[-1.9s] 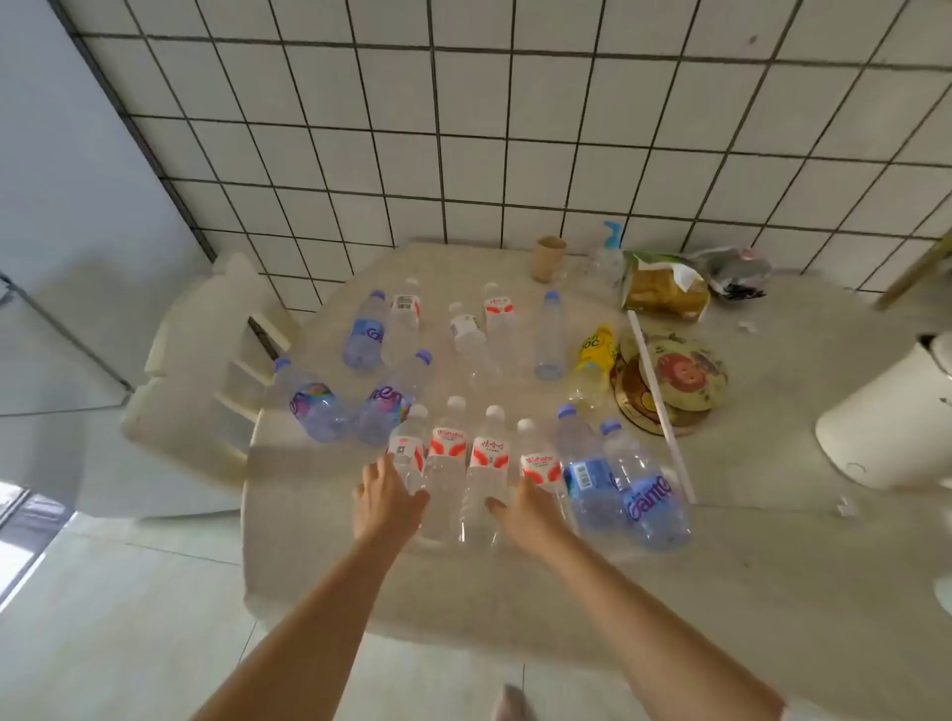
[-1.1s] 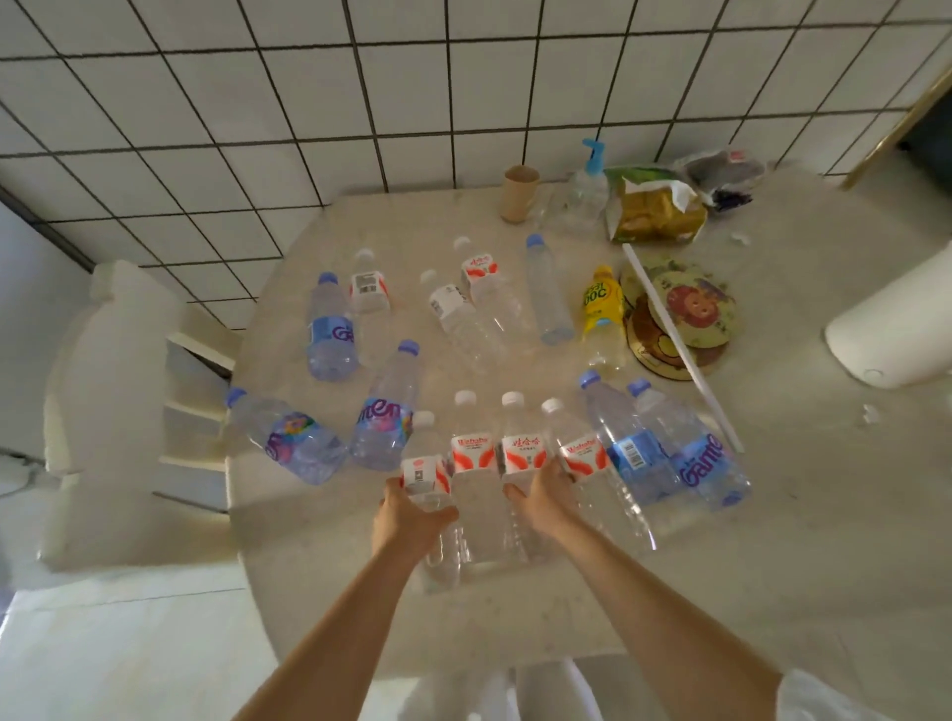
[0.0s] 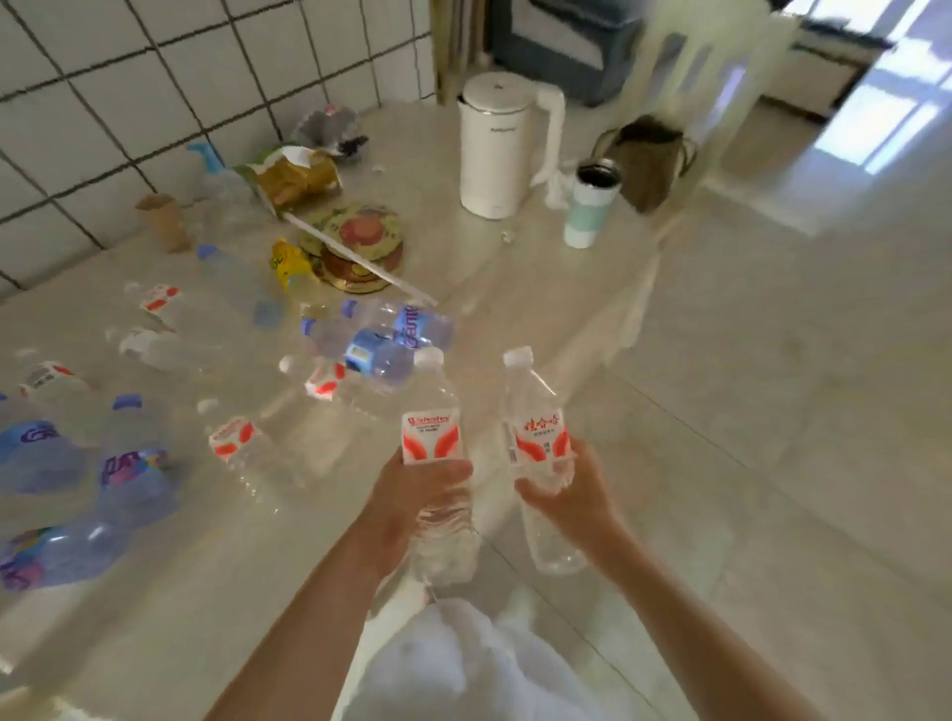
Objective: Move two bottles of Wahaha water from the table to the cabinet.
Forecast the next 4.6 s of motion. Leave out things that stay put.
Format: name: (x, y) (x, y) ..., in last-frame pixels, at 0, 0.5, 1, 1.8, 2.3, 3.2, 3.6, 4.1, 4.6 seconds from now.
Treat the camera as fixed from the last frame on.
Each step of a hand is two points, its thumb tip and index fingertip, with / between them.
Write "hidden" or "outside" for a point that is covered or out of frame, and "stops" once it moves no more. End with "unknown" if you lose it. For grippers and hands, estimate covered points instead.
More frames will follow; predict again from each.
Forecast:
clear Wahaha water bottle with red-white label: (437, 467) (894, 616) outside outside hidden hidden hidden hidden hidden
clear Wahaha water bottle with red-white label: (541, 461) outside outside hidden hidden hidden hidden hidden hidden
left hand: (477, 480)/(466, 456) (929, 649)/(893, 600) outside outside unknown
right hand: (513, 488)/(545, 449) (945, 680)/outside outside outside unknown

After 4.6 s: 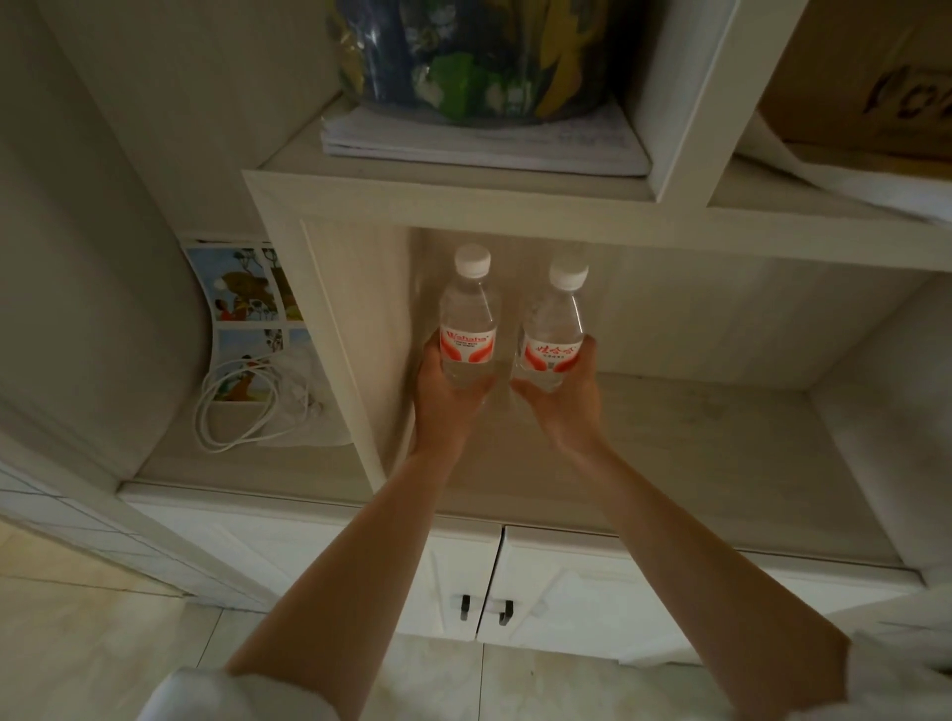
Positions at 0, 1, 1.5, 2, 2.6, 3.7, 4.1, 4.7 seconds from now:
clear Wahaha water bottle with red-white label: (467, 342) (467, 338) (467, 322) stops
clear Wahaha water bottle with red-white label: (550, 351) (542, 346) (541, 333) stops
left hand: (505, 377)/(458, 336) (473, 416)/(448, 370) (457, 469)/(458, 438) outside unknown
right hand: (511, 381)/(561, 336) (504, 396)/(541, 373) (510, 467)/(530, 428) outside/(420, 682) unknown

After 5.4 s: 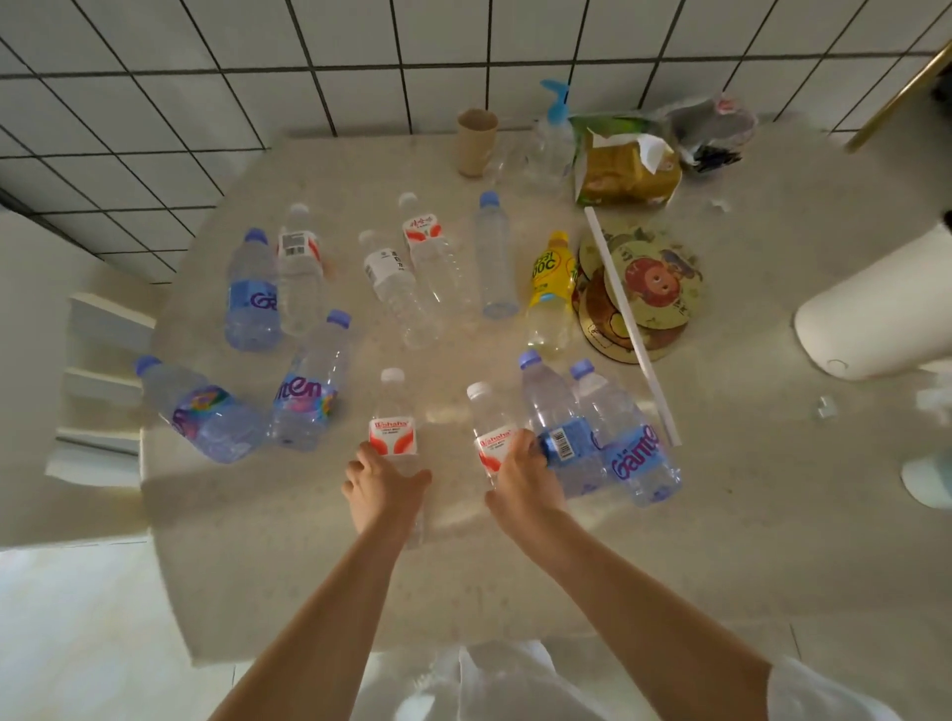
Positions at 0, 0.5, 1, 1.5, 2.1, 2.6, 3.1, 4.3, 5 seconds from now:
clear Wahaha water bottle with red-white label: (394, 453) (396, 458) (429, 548) outside outside hidden hidden hidden hidden
clear Wahaha water bottle with red-white label: (501, 458) (501, 465) (518, 570) outside outside hidden hidden hidden hidden
left hand: (428, 476)/(378, 455) (427, 478)/(381, 457) (456, 577)/(415, 532) outside/(603, 696) outside outside unknown
right hand: (497, 487)/(526, 442) (490, 496)/(512, 454) (482, 587)/(538, 563) outside outside unknown

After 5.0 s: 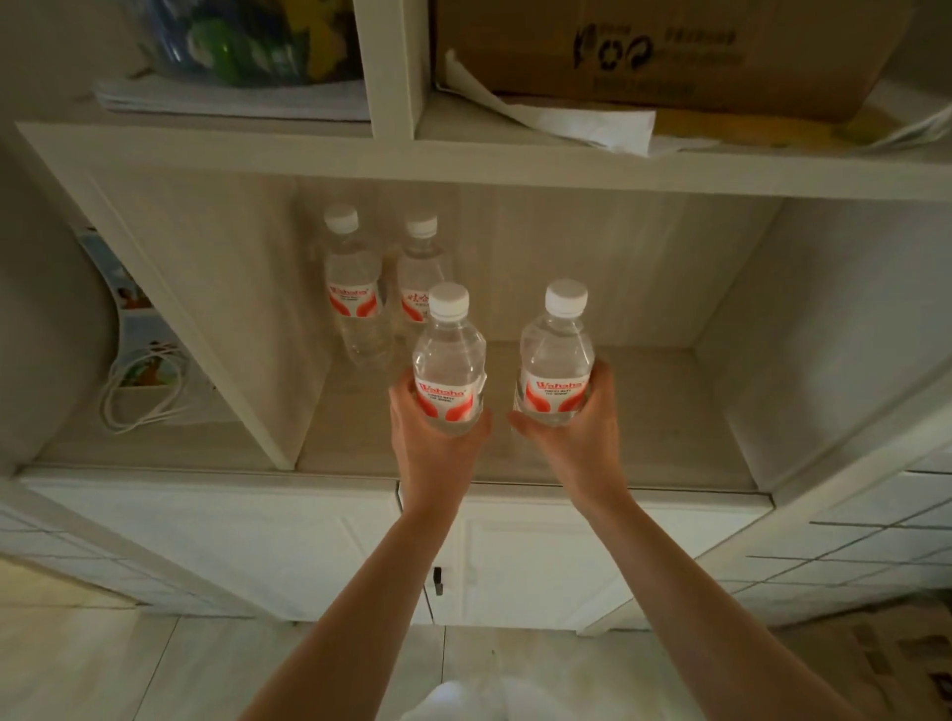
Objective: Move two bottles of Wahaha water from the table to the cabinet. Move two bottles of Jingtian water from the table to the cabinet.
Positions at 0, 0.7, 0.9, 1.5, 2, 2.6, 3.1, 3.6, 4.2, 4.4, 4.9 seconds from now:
clear Wahaha water bottle with red-white label: (448, 391) (457, 404) (476, 374) (496, 312) (499, 304) (501, 299) (501, 299) hidden hidden hidden hidden
clear Wahaha water bottle with red-white label: (553, 387) (555, 401) (564, 379) (581, 323) (580, 315) (581, 311) (581, 311) hidden hidden hidden hidden
left hand: (491, 410)/(431, 371) (493, 430)/(442, 397) (514, 401)/(459, 364) (523, 345)/(468, 309) (526, 337)/(466, 300) (502, 384)/(467, 345) (468, 533)/(460, 507) outside unknown
right hand: (505, 419)/(565, 361) (511, 443)/(563, 379) (522, 424)/(574, 363) (542, 365)/(592, 315) (542, 359)/(591, 315) (555, 399)/(587, 369) (536, 500)/(530, 460) outside unknown

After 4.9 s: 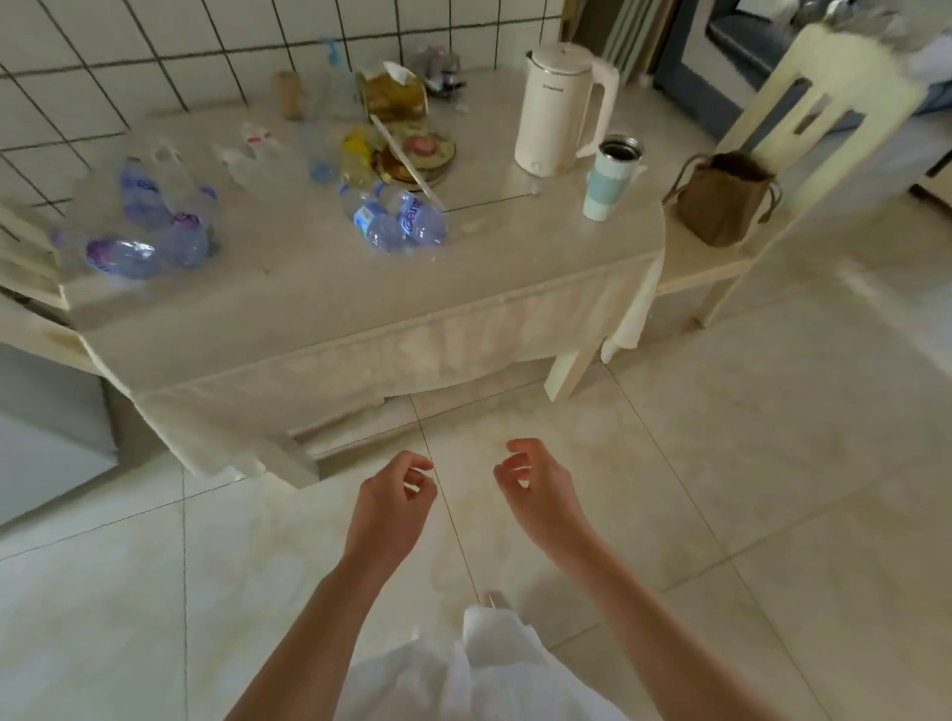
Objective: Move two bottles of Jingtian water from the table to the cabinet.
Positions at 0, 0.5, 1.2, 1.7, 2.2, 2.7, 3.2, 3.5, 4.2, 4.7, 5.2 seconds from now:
blue Jingtian (Ganten) water bottle: (372, 220) (372, 220) (372, 220) (364, 215) (351, 233) (351, 239) (352, 246) (362, 241) (503, 320) (647, 485) (860, 700)
blue Jingtian (Ganten) water bottle: (414, 217) (414, 217) (414, 217) (404, 218) (395, 233) (402, 232) (399, 219) (417, 222) (562, 352) (694, 572) outside
left hand: (429, 480)/(434, 470) (384, 342)/(389, 333) (389, 204)/(383, 201) (383, 201)/(366, 191) (368, 214)/(328, 213) (369, 219)/(330, 217) (364, 233)/(338, 215) (373, 228)/(354, 217) (518, 327)/(510, 289) (656, 524)/(682, 459) outside/(935, 710)
right hand: (498, 464)/(507, 443) (443, 297)/(452, 290) (414, 202)/(425, 192) (405, 216)/(421, 201) (393, 241)/(415, 217) (390, 235)/(413, 223) (374, 220)/(386, 221) (380, 216)/(409, 220) (519, 341)/(556, 342) (648, 527)/(696, 570) outside

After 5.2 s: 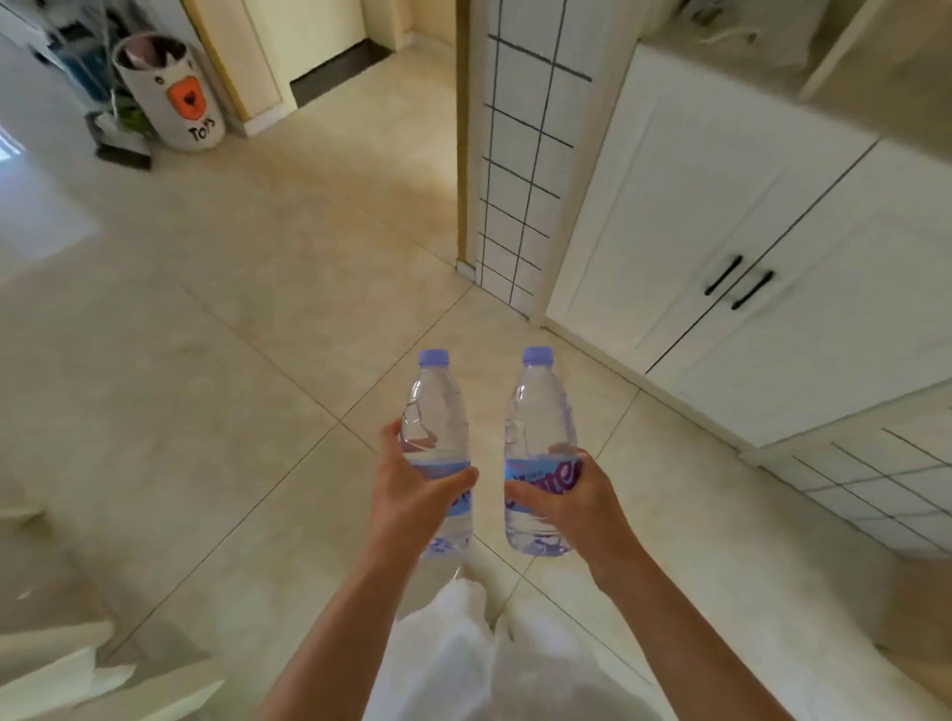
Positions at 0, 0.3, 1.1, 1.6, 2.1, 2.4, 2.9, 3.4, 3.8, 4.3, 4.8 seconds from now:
blue Jingtian (Ganten) water bottle: (439, 453) (549, 409) (846, 352) (933, 217) outside outside outside outside outside outside outside
blue Jingtian (Ganten) water bottle: (540, 453) (649, 437) outside outside outside outside outside outside outside outside outside
left hand: (474, 476)/(425, 426) (574, 443)/(538, 384) (864, 383)/(831, 325) (944, 248)/(924, 198) outside outside outside outside outside outside outside
right hand: (504, 493)/(541, 460) (607, 456)/(642, 444) (903, 400)/(912, 399) outside outside outside outside outside outside outside outside

